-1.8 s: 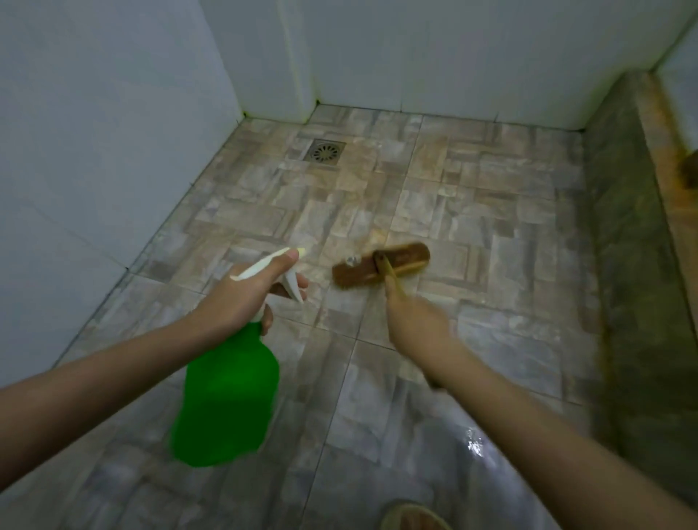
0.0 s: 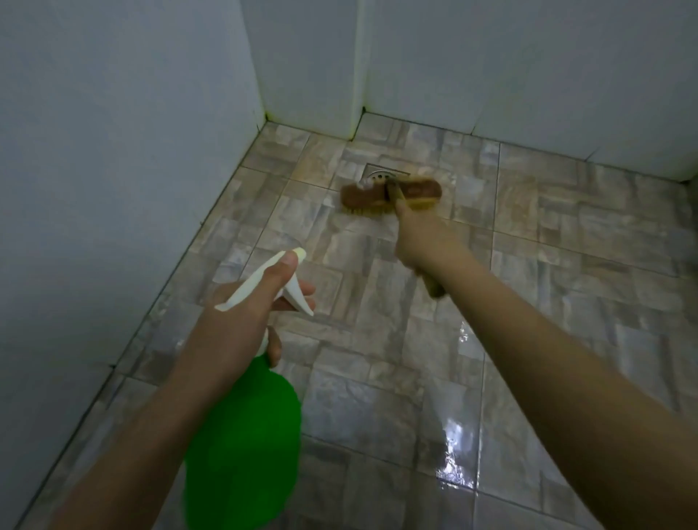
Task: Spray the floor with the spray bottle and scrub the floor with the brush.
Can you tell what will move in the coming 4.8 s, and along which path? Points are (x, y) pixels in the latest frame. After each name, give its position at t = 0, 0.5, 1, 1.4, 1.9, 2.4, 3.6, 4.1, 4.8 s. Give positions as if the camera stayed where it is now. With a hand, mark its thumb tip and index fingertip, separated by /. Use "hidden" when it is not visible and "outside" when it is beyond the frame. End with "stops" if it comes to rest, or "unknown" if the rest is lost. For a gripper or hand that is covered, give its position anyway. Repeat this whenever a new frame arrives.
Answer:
green spray bottle: hidden hidden (334, 457) (353, 443) (350, 447) (468, 485) (529, 446) (496, 428) (450, 404)
wooden scrub brush: hidden hidden (459, 280) (469, 216) (437, 187) (627, 290) outside outside (598, 258)

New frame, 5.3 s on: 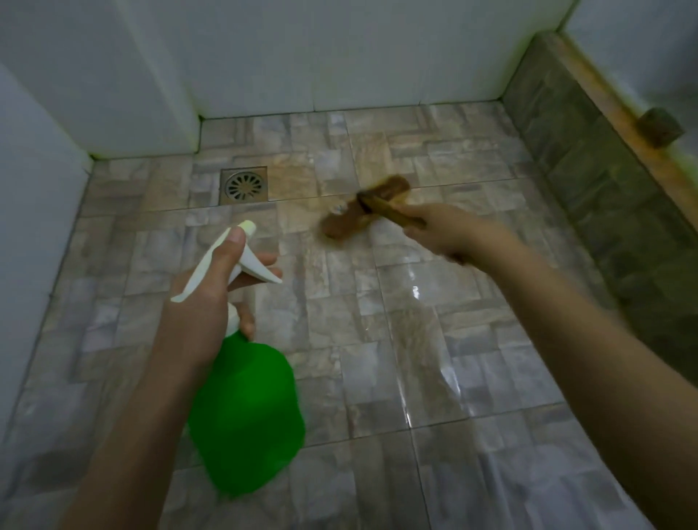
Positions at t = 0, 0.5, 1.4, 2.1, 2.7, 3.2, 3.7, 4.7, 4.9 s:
green spray bottle: (244, 389) (161, 410) (62, 479) outside outside (20, 390) (69, 387) (227, 334) (275, 315)
wooden scrub brush: (371, 207) (289, 212) (216, 230) (141, 269) (69, 216) (113, 187) (183, 189) (377, 170) (415, 127)
left hand: (242, 217)/(271, 228) (152, 251)/(187, 250) outside/(48, 280) outside outside outside/(8, 236) (4, 224)/(63, 228) (209, 193)/(250, 208) (284, 146)/(314, 162)
right hand: (406, 225)/(391, 208) (322, 239)/(300, 211) (248, 251)/(221, 225) (192, 273)/(169, 267) (129, 207)/(108, 203) (165, 179)/(144, 173) (232, 184)/(209, 179) (400, 189)/(385, 166) (432, 148)/(417, 122)

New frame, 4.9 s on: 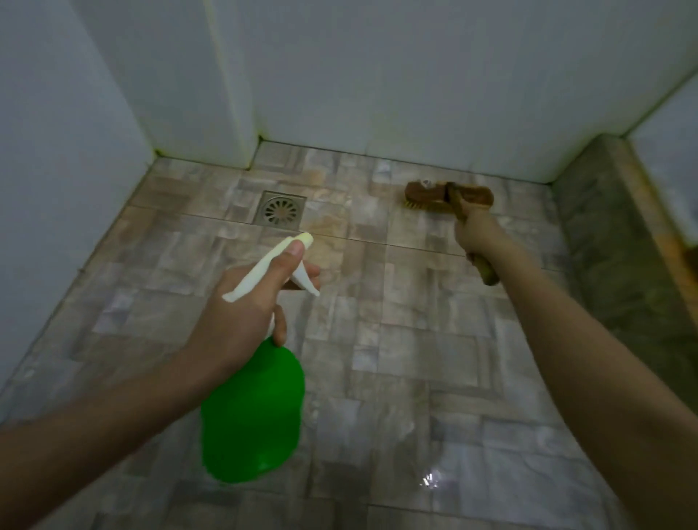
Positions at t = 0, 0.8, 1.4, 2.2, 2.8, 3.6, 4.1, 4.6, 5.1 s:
green spray bottle: (254, 387) (395, 364) (352, 410) (241, 425) (194, 447) (175, 444) (202, 394) (206, 381) (197, 392)
wooden scrub brush: (453, 199) (526, 253) (462, 250) (331, 227) (302, 245) (304, 209) (313, 206) (314, 216) (296, 199)
left hand: (308, 226)/(331, 248) (440, 246)/(436, 284) (382, 259)/(393, 266) (250, 270)/(283, 295) (186, 301)/(224, 303) (169, 275)/(203, 289) (222, 245)/(231, 282) (222, 234)/(237, 275) (177, 238)/(197, 259)
right hand: (464, 224)/(456, 194) (547, 286)/(541, 251) (505, 278)/(485, 251) (368, 250)/(338, 222) (335, 282)/(306, 238) (334, 254)/(311, 209) (324, 247)/(323, 209) (334, 249)/(321, 212) (317, 232)/(300, 180)

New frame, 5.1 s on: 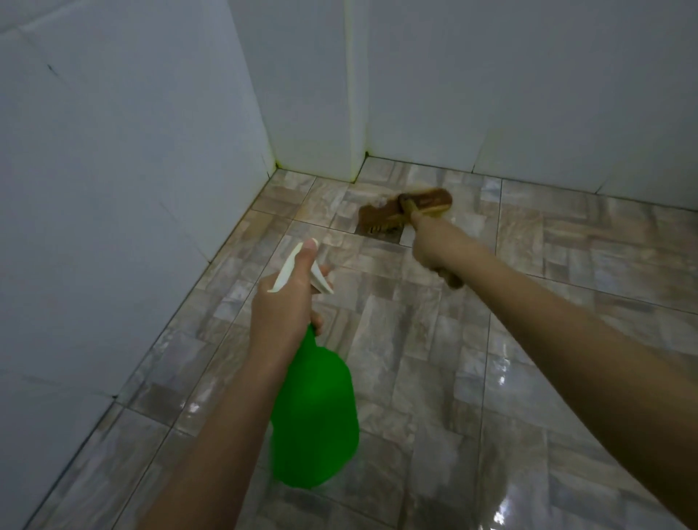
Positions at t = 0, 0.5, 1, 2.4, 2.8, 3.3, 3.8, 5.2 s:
green spray bottle: (313, 388) (291, 405) (302, 402) (314, 417) (320, 418) (286, 418) (264, 427) (198, 413)
wooden scrub brush: (409, 210) (423, 199) (421, 202) (426, 217) (396, 218) (389, 210) (387, 201) (265, 209)
left hand: (314, 235)/(323, 258) (291, 247)/(316, 268) (300, 243)/(327, 276) (308, 252)/(338, 269) (304, 252)/(337, 273) (264, 249)/(292, 263) (240, 259)/(274, 276) (171, 280)/(209, 288)
right hand: (427, 245)/(414, 192) (436, 235)/(431, 192) (443, 237)/(429, 196) (461, 250)/(438, 209) (425, 248)/(398, 202) (405, 238)/(383, 198) (411, 232)/(388, 193) (315, 214)/(283, 204)

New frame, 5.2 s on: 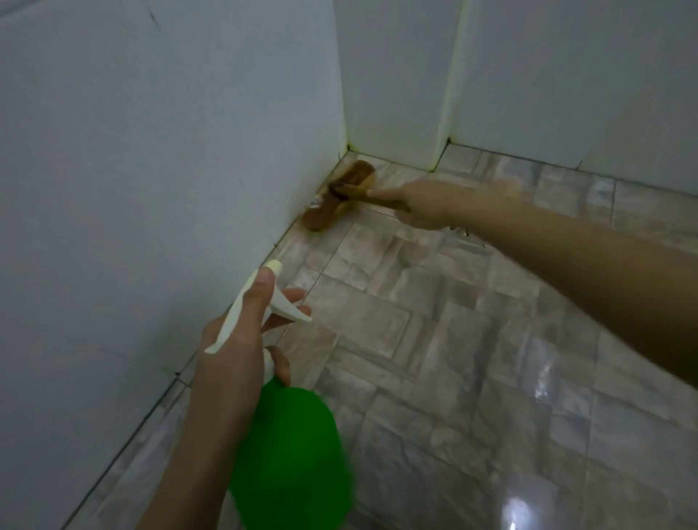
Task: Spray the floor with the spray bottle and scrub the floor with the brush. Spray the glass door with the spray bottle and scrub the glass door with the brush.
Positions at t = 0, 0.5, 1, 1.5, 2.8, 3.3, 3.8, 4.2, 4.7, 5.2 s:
green spray bottle: (287, 432) (331, 430) (392, 422) (400, 425) hidden hidden hidden hidden hidden hidden
wooden scrub brush: (344, 195) (418, 197) (549, 168) (509, 209) hidden hidden hidden hidden hidden hidden
left hand: (266, 271)/(302, 283) (308, 255)/(346, 279) (380, 258)/(414, 278) (386, 263)/(425, 275) unknown
right hand: (399, 204)/(363, 190) (478, 218)/(437, 198) (560, 209)/(555, 154) (524, 250)/(515, 219) unknown

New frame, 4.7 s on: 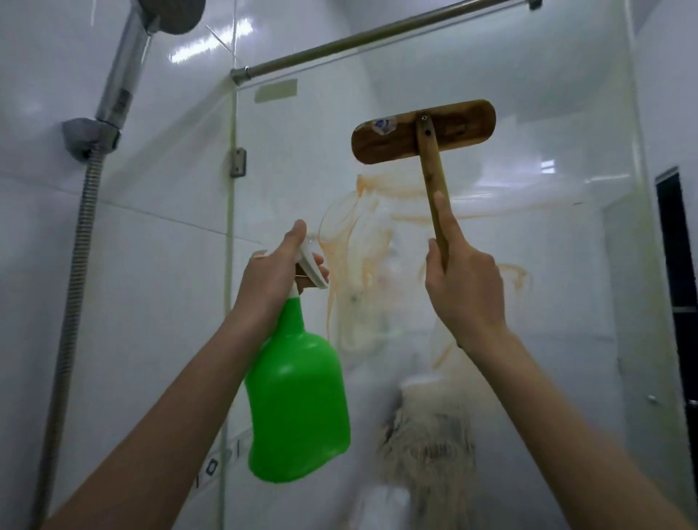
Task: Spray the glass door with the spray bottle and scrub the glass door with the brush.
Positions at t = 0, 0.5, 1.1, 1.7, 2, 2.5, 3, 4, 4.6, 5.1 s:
green spray bottle: (294, 377) (289, 356) (316, 316) (423, 315) (449, 333) (407, 425) (409, 426) (376, 483) (379, 422) (375, 397)
wooden scrub brush: (426, 139) (418, 139) (463, 118) (530, 123) (546, 140) (496, 189) (518, 244) (528, 257) (568, 281) (552, 186)
left hand: (303, 223)/(320, 259) (297, 221)/(312, 263) (308, 191)/(323, 218) (415, 180)/(432, 220) (444, 195)/(461, 235) (425, 282)/(438, 326) (420, 282)/(440, 318) (405, 331)/(422, 360) (380, 280)/(401, 296) (374, 262)/(394, 274)
right hand: (431, 240)/(449, 185) (437, 241)/(447, 184) (481, 225)/(495, 164) (556, 234)/(568, 165) (569, 243)/(582, 178) (523, 279)/(529, 224) (533, 348)/(548, 289) (541, 356)/(553, 299) (580, 382)/(591, 319) (572, 269)/(580, 209)

